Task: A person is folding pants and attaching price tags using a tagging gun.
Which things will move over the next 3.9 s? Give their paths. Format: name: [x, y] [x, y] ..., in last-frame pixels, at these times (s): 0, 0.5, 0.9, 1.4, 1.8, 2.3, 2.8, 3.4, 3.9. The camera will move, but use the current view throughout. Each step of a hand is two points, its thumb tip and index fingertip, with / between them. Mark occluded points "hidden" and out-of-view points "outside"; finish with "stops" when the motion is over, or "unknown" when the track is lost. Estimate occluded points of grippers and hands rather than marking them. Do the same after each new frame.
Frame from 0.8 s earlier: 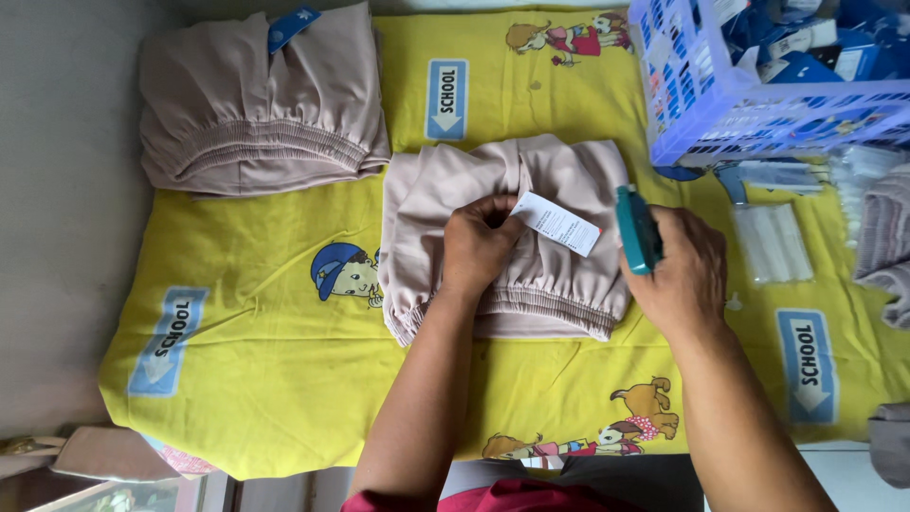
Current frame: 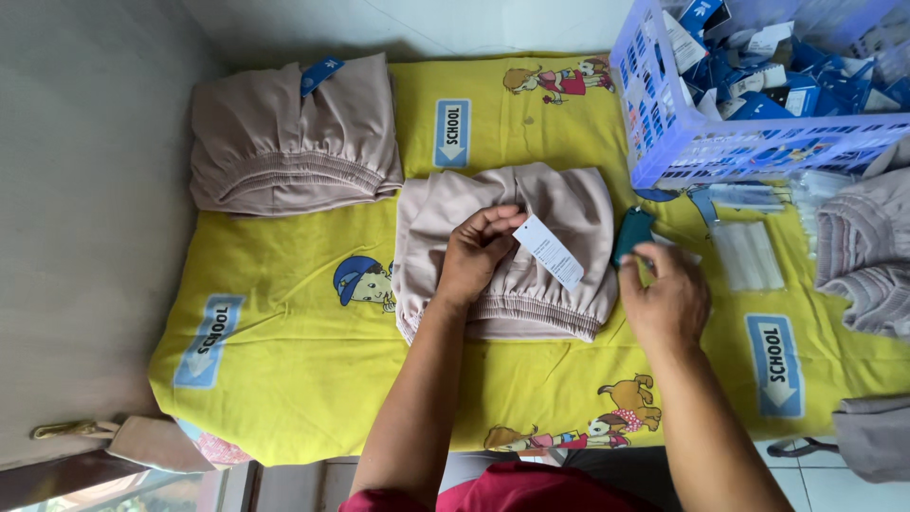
folded pink pants with white tag: [506, 253] [506, 256] [501, 260] [406, 214] [311, 112] [270, 78] [291, 122] stops
green tagging gun: [638, 239] [655, 249] stops
left hand: [518, 249]/[521, 218] [442, 301]/[418, 296] [425, 279]/[420, 273] [298, 196]/[317, 203] [224, 108]/[240, 113] [154, 74]/[163, 67] [219, 166]/[180, 158] [299, 147]/[265, 120] [293, 156]/[254, 111]
right hand: [629, 269]/[639, 257] [568, 290]/[586, 299] [565, 268]/[565, 262] [473, 174]/[491, 158] [369, 87]/[397, 68] [340, 82]/[348, 49] [361, 155]/[385, 130] [305, 150]/[318, 116] [300, 119]/[299, 74]

